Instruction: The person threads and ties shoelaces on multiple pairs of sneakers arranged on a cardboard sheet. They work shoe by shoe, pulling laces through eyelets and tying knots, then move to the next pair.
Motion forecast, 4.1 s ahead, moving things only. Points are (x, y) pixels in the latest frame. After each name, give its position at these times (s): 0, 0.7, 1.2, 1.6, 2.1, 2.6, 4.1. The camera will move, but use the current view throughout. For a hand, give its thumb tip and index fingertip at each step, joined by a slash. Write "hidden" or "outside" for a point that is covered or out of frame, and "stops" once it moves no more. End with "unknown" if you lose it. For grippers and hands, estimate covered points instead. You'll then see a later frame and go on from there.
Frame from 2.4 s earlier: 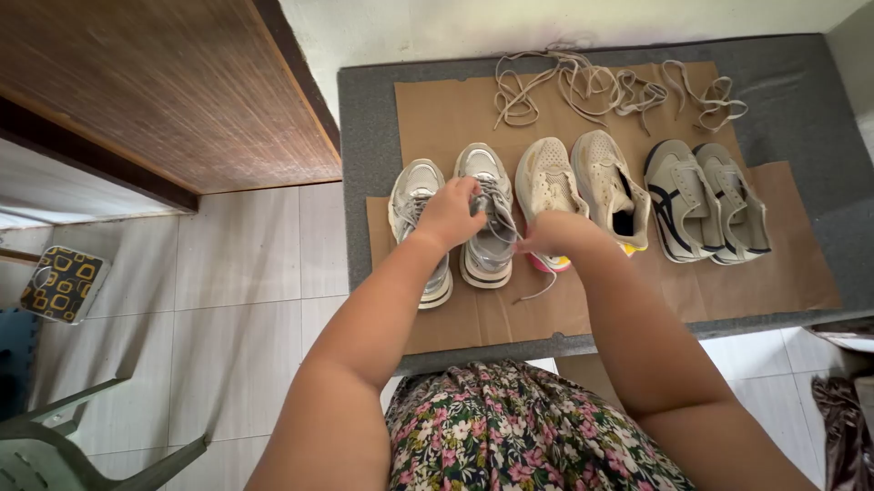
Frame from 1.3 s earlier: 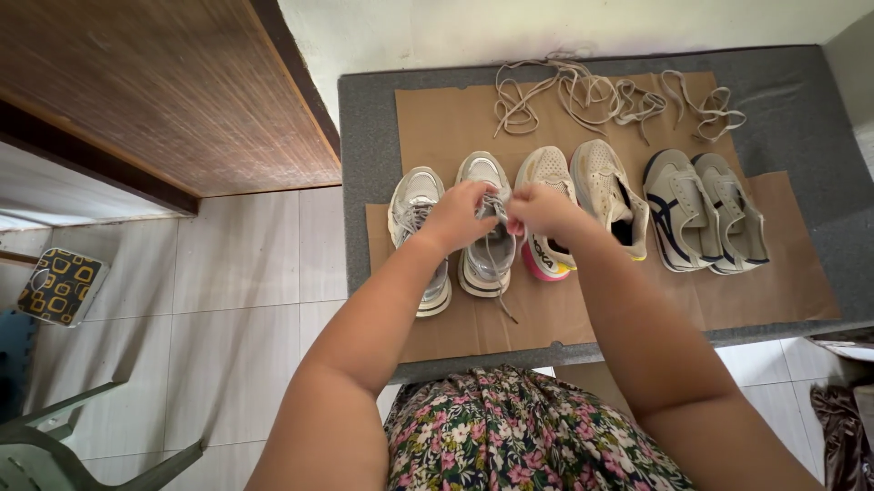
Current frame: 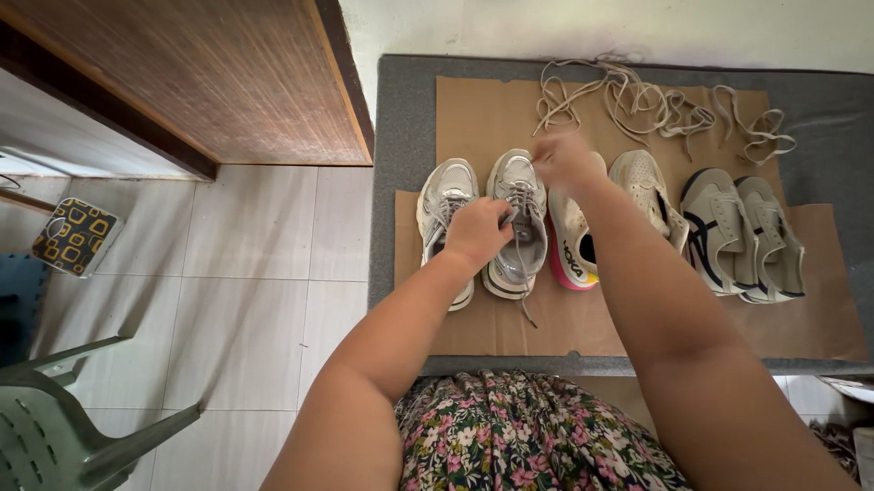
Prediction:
light grey shoelace: (522, 198) (517, 213) (515, 213) (510, 214) stops
left hand: (510, 228)/(508, 213) (507, 227)/(506, 219) (506, 227)/(499, 221) (507, 225)/(494, 205) stops
right hand: (537, 164)/(538, 159) (520, 200)/(514, 200) (512, 206)/(504, 204) (515, 208)/(499, 201) (515, 212)/(510, 211) (508, 210)/(505, 210) (524, 219)/(510, 219)

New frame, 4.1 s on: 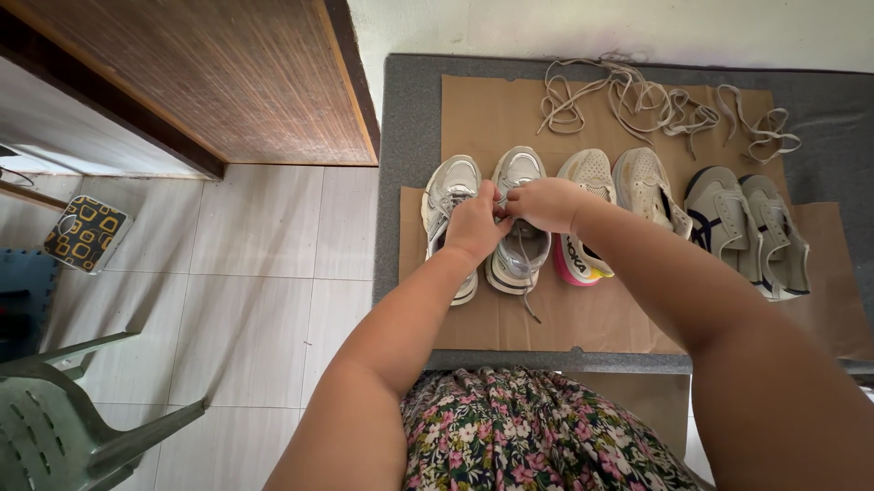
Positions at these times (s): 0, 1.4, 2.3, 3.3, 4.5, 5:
light grey shoelace: (512, 213) (518, 199) (521, 198) (533, 205) (534, 215) (527, 213)
left hand: (509, 221)/(496, 199) (509, 192)/(503, 204) (484, 146)/(476, 154) (524, 203)/(520, 203) (525, 218)/(520, 188) (505, 224)/(513, 224)
right hand: (528, 214)/(514, 214) (536, 194)/(519, 179) (522, 212)/(531, 226) (535, 211)/(533, 214) (614, 207)/(611, 208) (533, 267)/(519, 266)

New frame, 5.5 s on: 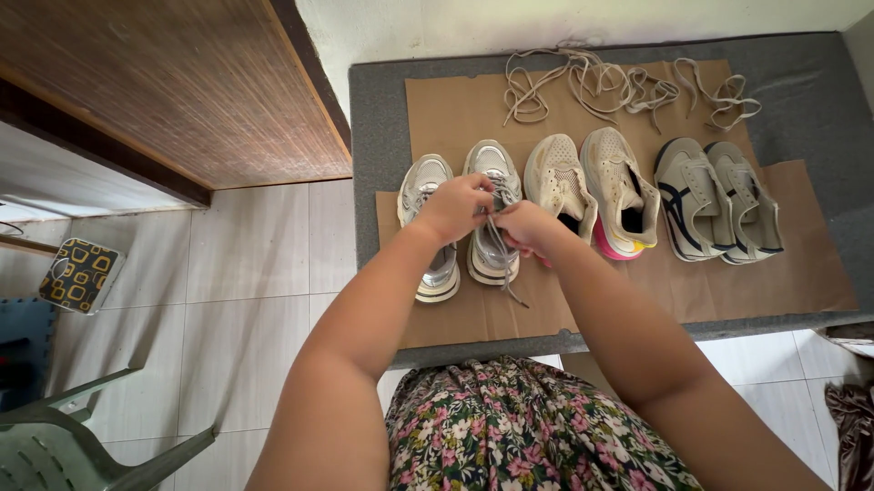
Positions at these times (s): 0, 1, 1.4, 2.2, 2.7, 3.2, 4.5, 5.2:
white and silver sneaker: (493, 214) (493, 219) (510, 215) (522, 211) (524, 212) (523, 212) (495, 215) (497, 214)
light grey shoelace: (496, 213) (517, 185) (524, 193) (527, 189) (528, 189) (529, 187) (516, 203) (515, 206)
left hand: (485, 220)/(486, 211) (518, 209)/(503, 203) (520, 216)/(512, 190) (530, 213)/(522, 187) (532, 211)/(524, 187) (532, 209)/(522, 187) (510, 211)/(497, 188) (516, 216)/(503, 186)
right hand: (496, 222)/(496, 231) (633, 116)/(613, 117) (544, 162)/(541, 168) (531, 180)/(525, 169) (527, 185)/(519, 177) (536, 188)/(528, 174) (635, 189)/(626, 182) (548, 210)/(541, 192)

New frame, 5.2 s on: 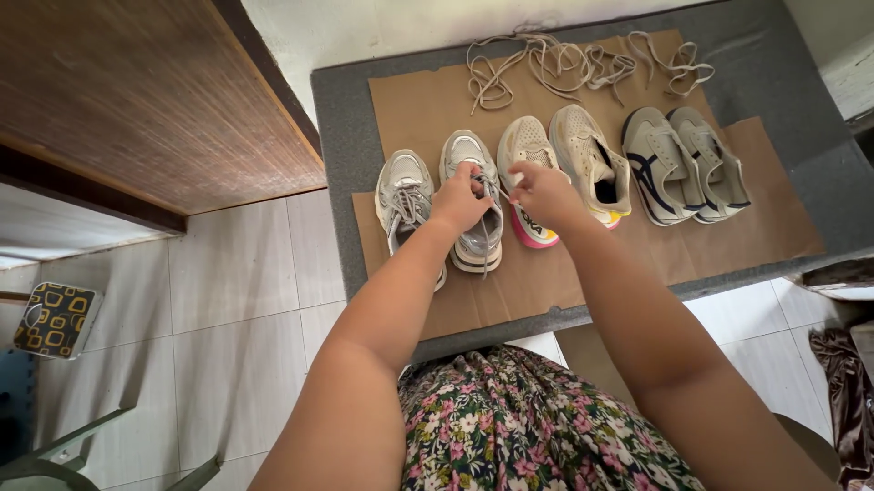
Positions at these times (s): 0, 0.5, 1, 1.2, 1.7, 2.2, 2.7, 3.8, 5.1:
light grey shoelace: (489, 191) (486, 191) (488, 189) (491, 189) (479, 188) (479, 191) (483, 190) (464, 175) (473, 179)
left hand: (491, 202)/(475, 174) (492, 204)/(476, 175) (484, 195)/(488, 170) (479, 195)/(487, 175) (482, 157)/(477, 139) (470, 206)/(464, 179) (460, 193)/(474, 172) (435, 126)/(442, 138) (467, 186)/(466, 183)
right hand: (521, 191)/(512, 175) (507, 192)/(507, 190) (498, 193)/(498, 190) (495, 202)/(499, 189) (499, 178)/(491, 178) (485, 202)/(502, 186) (502, 200)/(508, 201) (482, 202)/(480, 200) (486, 194)/(492, 184)

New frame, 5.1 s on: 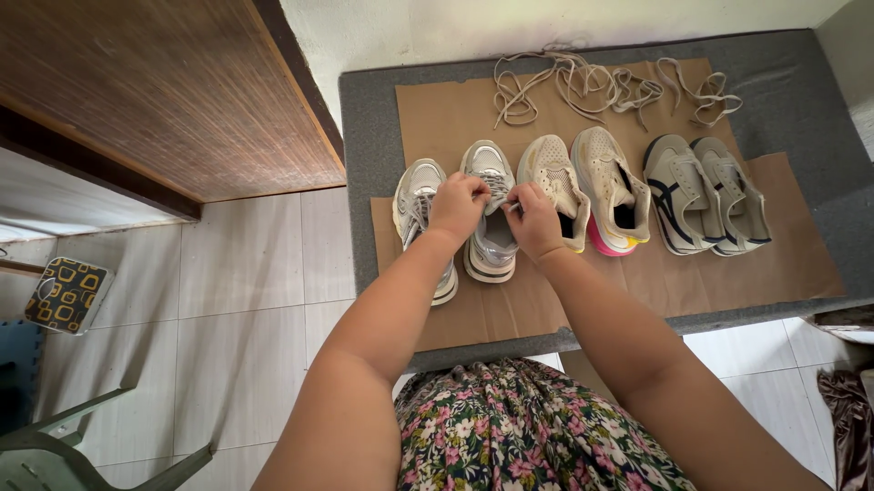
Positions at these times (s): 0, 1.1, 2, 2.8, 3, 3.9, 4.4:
light grey shoelace: (493, 191) (514, 198) (494, 193) stops
left hand: (487, 198)/(486, 194) (542, 150)/(537, 150) (488, 221)/(491, 173) (483, 210)/(483, 168) (483, 211)/(481, 168) (484, 212)/(481, 179) (484, 212)/(482, 181)
right hand: (505, 207)/(512, 198) (499, 207)/(518, 190) (498, 206)/(507, 194) (510, 190)/(508, 190) (516, 188)/(515, 183) (510, 201)/(500, 196) (505, 195)/(499, 192)

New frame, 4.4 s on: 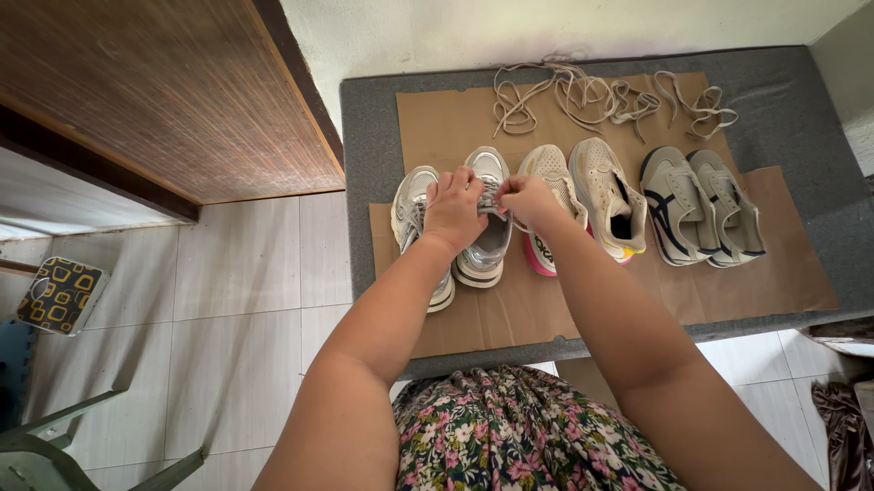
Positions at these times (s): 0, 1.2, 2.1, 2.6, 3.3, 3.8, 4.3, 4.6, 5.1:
left hand: (483, 219)/(482, 188) (480, 210)/(474, 205) (429, 119)/(432, 125) (472, 210)/(468, 200) (490, 189)/(494, 192) (492, 193)/(496, 187) (491, 204)/(485, 187) (487, 200)/(481, 190) (484, 189)/(491, 192)
right hand: (504, 202)/(498, 199) (497, 213)/(484, 199) (535, 167)/(528, 177) (536, 195)/(539, 175) (511, 182)/(503, 188) (499, 190)/(493, 189) (494, 186)/(493, 193) (501, 200)/(494, 194) (496, 199)/(499, 195)

